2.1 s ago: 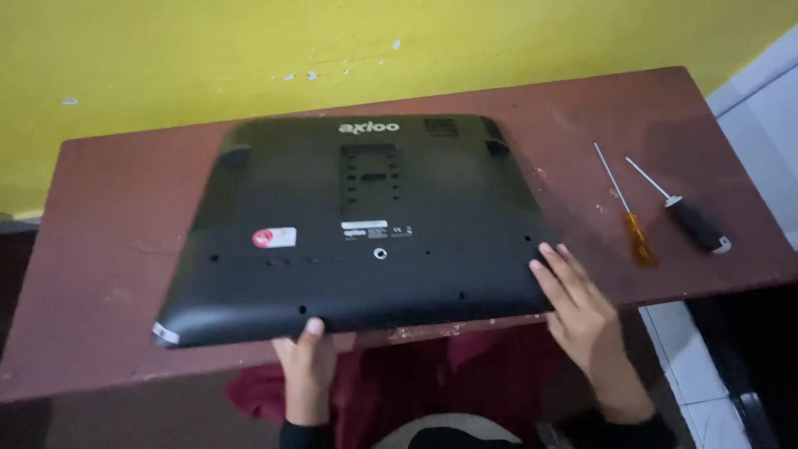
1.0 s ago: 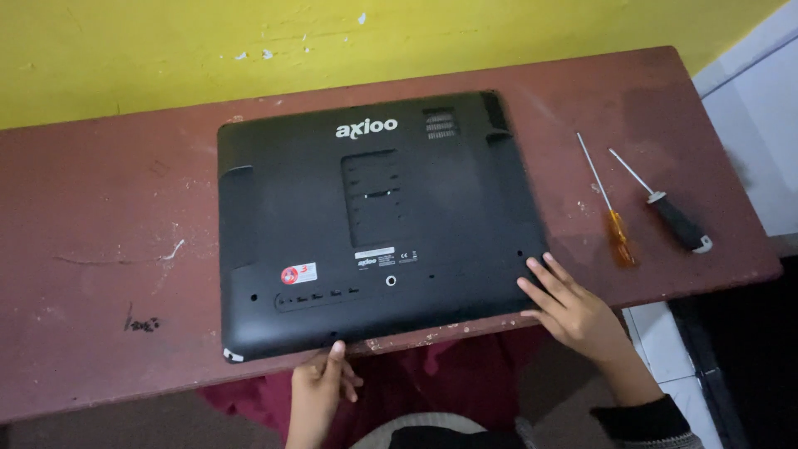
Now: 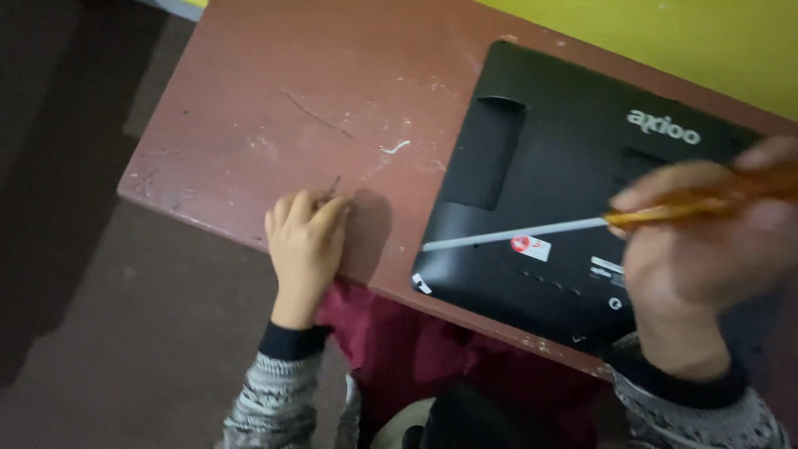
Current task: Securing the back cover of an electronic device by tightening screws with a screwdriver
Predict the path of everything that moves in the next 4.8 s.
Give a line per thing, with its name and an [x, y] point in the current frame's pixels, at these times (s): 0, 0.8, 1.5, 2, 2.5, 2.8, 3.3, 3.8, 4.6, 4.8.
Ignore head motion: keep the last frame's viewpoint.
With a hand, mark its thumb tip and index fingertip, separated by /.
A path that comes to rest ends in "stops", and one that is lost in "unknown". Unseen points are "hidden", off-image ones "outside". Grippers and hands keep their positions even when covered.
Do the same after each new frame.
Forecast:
orange-handled screwdriver: [630, 220] [565, 195] [540, 207] [515, 199] [463, 247] [450, 269] [462, 278] [489, 281] [473, 266] [447, 289]
small black screw: hidden hidden [392, 275] [403, 280] [408, 284] hidden hidden hidden hidden hidden
left hand: [344, 208]/[347, 203] [378, 260]/[375, 257] [397, 277]/[390, 276] [394, 284]/[392, 268] [365, 280]/[369, 266] [368, 281]/[373, 267] [425, 286]/[417, 281] [422, 292]/[416, 272] [420, 292]/[423, 277] [408, 285]/[417, 285]
right hand: [727, 236]/[748, 172] [479, 208]/[456, 220] [461, 245]/[441, 256] [444, 244]/[437, 259] [409, 273]/[420, 286] [410, 269]/[424, 285] [412, 291]/[429, 292] [419, 289]/[437, 287] [420, 289]/[416, 300] [412, 304]/[412, 285]

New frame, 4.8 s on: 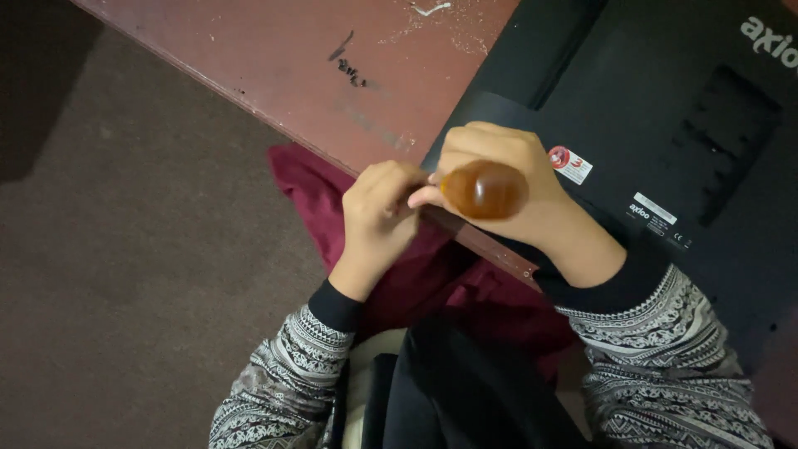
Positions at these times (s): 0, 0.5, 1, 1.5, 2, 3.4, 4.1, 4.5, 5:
black Axioo all-in-one computer: [688, 160] [688, 160] [691, 159] [648, 190] [643, 200] stops
orange-handled screwdriver: [471, 188] [491, 139] outside [490, 24] [631, 35] [565, 93] [567, 93] [555, 89] [539, 111]
small black screw: hidden hidden hidden [357, 81] [428, 111] [429, 161] [439, 150] [438, 150] hidden
left hand: [420, 184]/[432, 184] [421, 180]/[443, 152] [483, 165]/[493, 108] [456, 262]/[453, 207] [452, 268]/[450, 221] [429, 170]/[424, 168] [440, 168]/[429, 145] [443, 169]/[430, 149] [439, 152]/[438, 146]
right hand: [426, 197]/[432, 173] [433, 172]/[444, 172] outside [403, 55]/[401, 57] [510, 70]/[508, 77] [464, 123]/[462, 134] [467, 116]/[471, 126] [465, 118]/[470, 123] [439, 135]/[459, 136]

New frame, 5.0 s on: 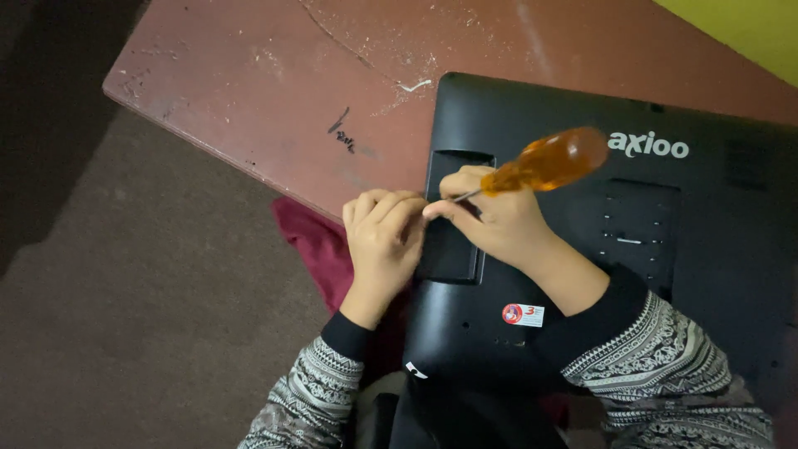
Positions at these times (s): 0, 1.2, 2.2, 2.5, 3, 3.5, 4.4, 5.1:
black Axioo all-in-one computer: [621, 244] [621, 244] [621, 244] [619, 251] [635, 211] [590, 197] stops
orange-handled screwdriver: [514, 176] [475, 178] [510, 196] [585, 85] [488, 149] [458, 115] [490, 84] [455, 135]
small black screw: hidden hidden hidden hidden hidden [339, 148] [356, 182] [352, 183]
left hand: [430, 211]/[428, 207] [425, 209]/[428, 200] [422, 239]/[433, 212] [465, 337]/[468, 286] outside [362, 278]/[380, 273] [353, 187]/[357, 182] [360, 188]/[355, 192]
right hand: [428, 199]/[445, 200] [422, 201]/[441, 192] [452, 204]/[461, 208] [546, 98]/[545, 103] [465, 167]/[471, 179] [394, 125]/[400, 127] [438, 107]/[436, 119] [387, 150]/[393, 155]

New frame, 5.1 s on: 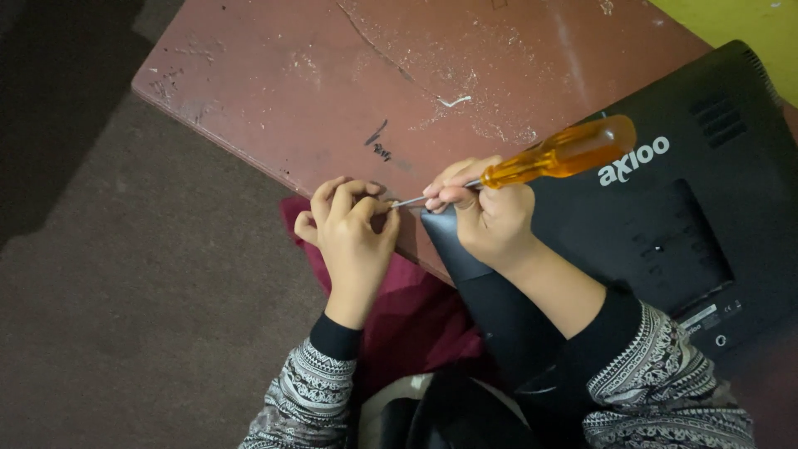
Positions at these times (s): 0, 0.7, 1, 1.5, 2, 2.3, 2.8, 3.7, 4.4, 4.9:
black Axioo all-in-one computer: [656, 248] [656, 248] [656, 248] [656, 248] [656, 248] [656, 248] [656, 248] [656, 248] [674, 258] [659, 262]
orange-handled screwdriver: [511, 171] [475, 214] [550, 148] [538, 119] [504, 153] [468, 187] [494, 200] [490, 171] outside outside
small black screw: [391, 206] [397, 206] [419, 211] [430, 210] [427, 212] hidden hidden hidden hidden hidden
left hand: [392, 207]/[387, 211] [392, 206]/[390, 206] [393, 206]/[389, 205] [399, 207]/[393, 204] [423, 219]/[418, 209] [436, 209]/[433, 207] [442, 221]/[437, 198] [444, 214]/[444, 186] [499, 191]/[504, 144] [470, 284]/[463, 233]
right hand: [441, 182]/[442, 185] [405, 215]/[418, 204] [467, 173]/[471, 177] [479, 152]/[479, 164] [447, 177]/[455, 193] [447, 199]/[463, 206] [434, 215]/[467, 212] [439, 198]/[453, 198] [758, 194]/[718, 182] [740, 170]/[699, 181]

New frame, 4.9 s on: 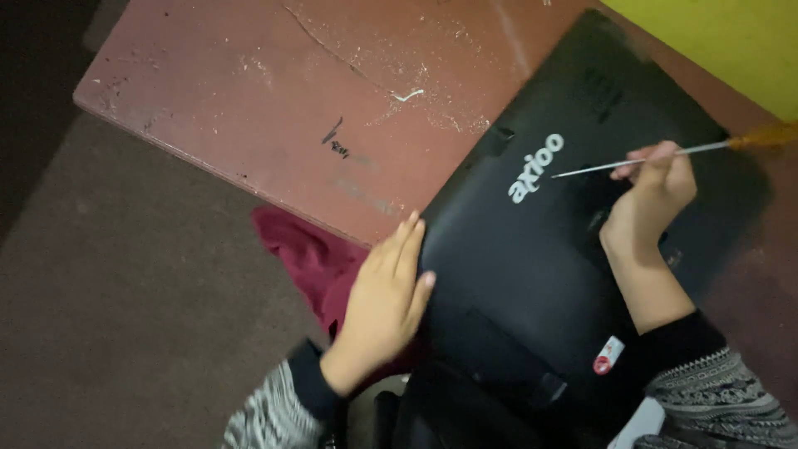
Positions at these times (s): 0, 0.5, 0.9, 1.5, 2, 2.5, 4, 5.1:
black Axioo all-in-one computer: [596, 231] [566, 203] stops
orange-handled screwdriver: [729, 143] [486, 95] [452, 115] [497, 99] [508, 97] [522, 99] [535, 154] [494, 209]
small black screw: hidden hidden [339, 154] [368, 188] [369, 192] [370, 188] [428, 213] hidden
left hand: [433, 273]/[422, 223] [409, 334]/[419, 316] [367, 269]/[377, 265] [364, 197]/[353, 184] [371, 199]/[369, 193] [367, 196]/[367, 192] [377, 206]/[378, 187] [436, 225]/[447, 202]
right hand: [671, 142]/[639, 156] [416, 124]/[404, 139] [383, 131]/[374, 146] [427, 131]/[409, 153] [431, 130]/[414, 154] [441, 130]/[420, 155] [459, 191]/[457, 206] [436, 216]/[453, 219]

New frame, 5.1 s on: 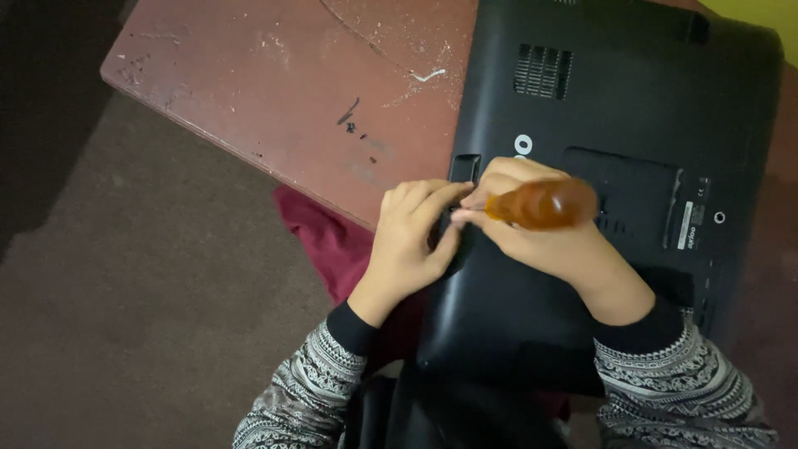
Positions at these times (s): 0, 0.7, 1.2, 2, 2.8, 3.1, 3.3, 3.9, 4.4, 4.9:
black Axioo all-in-one computer: [598, 196] [598, 196] [598, 196] [598, 196] [602, 208] [593, 214] stops
orange-handled screwdriver: [517, 206] [497, 192] [524, 199] [532, 206] outside [752, 132] [701, 118] [533, 206] [529, 204] [544, 183]
small black screw: hidden hidden hidden hidden hidden hidden [327, 177] hidden hidden [395, 196]
left hand: [455, 218]/[468, 195] [448, 212]/[467, 206] [443, 205]/[456, 211] [455, 201]/[469, 203] [510, 270]/[509, 198] [568, 375]/[593, 351] [592, 381]/[625, 376] [350, 205]/[334, 160] [337, 190]/[335, 156] [391, 187]/[381, 189]
right hand: [455, 210]/[472, 213] [459, 223]/[472, 204] [461, 222]/[457, 210] [458, 206]/[493, 214] [787, 185]/[760, 181] [744, 86]/[722, 109] [732, 65]/[715, 75] [470, 164]/[445, 142] [465, 172]/[439, 156] [451, 185]/[433, 190]

